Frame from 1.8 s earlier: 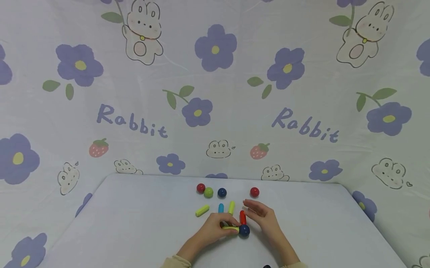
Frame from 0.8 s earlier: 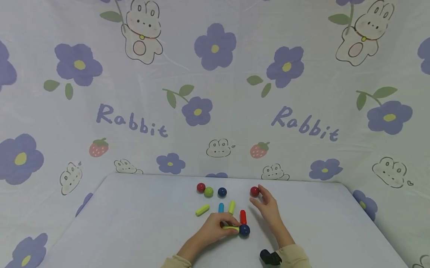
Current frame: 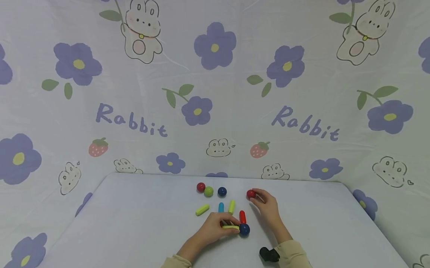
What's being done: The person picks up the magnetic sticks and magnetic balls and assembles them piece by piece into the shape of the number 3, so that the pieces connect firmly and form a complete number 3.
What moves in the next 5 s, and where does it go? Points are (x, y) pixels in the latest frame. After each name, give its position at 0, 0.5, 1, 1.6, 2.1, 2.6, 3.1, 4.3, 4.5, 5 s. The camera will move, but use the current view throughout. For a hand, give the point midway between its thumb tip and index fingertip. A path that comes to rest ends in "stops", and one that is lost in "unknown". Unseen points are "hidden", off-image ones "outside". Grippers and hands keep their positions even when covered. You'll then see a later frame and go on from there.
red magnetic ball: (251, 194) (250, 197) (248, 199) (245, 201) (243, 204) stops
right hand: (252, 189) (252, 190) (250, 192) (247, 194) (245, 196) (246, 197) (246, 197) (237, 197) stops

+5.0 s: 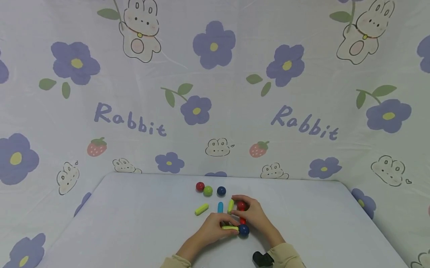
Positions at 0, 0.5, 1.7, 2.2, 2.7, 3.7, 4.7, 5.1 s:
yellow-green magnetic stick: (231, 205) (231, 205) (235, 200) (237, 196) (241, 193) stops
right hand: (234, 198) (234, 197) (238, 191) (241, 188) (244, 187) stops

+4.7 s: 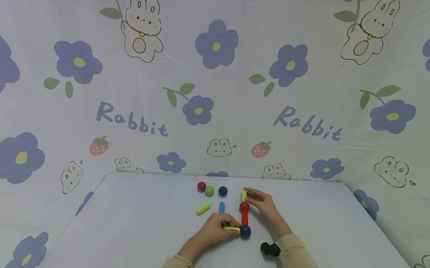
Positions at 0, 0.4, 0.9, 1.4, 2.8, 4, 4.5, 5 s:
right hand: (246, 188) (247, 186) (247, 179) (240, 176) (227, 185) (230, 189) (230, 188) (232, 183)

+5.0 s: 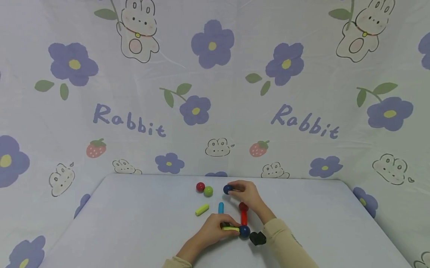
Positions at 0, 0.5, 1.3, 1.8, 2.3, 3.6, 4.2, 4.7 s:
dark blue magnetic ball: (228, 189) (236, 183) (244, 186) (245, 187) (244, 189) stops
left hand: (241, 220) (241, 220) (241, 220) (241, 221) (241, 221) (241, 222) (241, 222) (236, 207)
right hand: (231, 183) (239, 178) (246, 180) (247, 181) (246, 182) (245, 184) stops

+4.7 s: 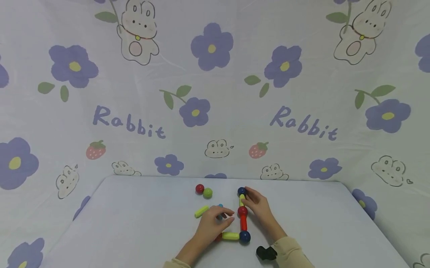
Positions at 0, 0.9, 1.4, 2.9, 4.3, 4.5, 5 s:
light blue magnetic stick: (220, 206) (220, 211) (221, 211) (226, 194) (230, 194) stops
left hand: (235, 208) (226, 203) (225, 204) (227, 189) (231, 188) stops

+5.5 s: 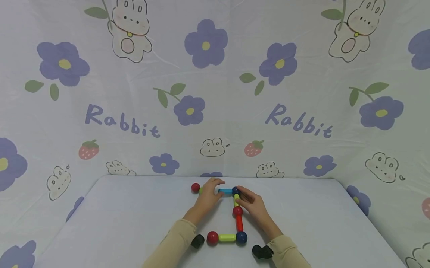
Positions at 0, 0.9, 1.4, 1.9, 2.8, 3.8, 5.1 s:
lime green magnetic ball: (201, 191) (201, 191) (204, 191) (208, 193) (214, 190) stops
left hand: (227, 183) (213, 180) (212, 184) (214, 186) (219, 184) (219, 185) (210, 191)

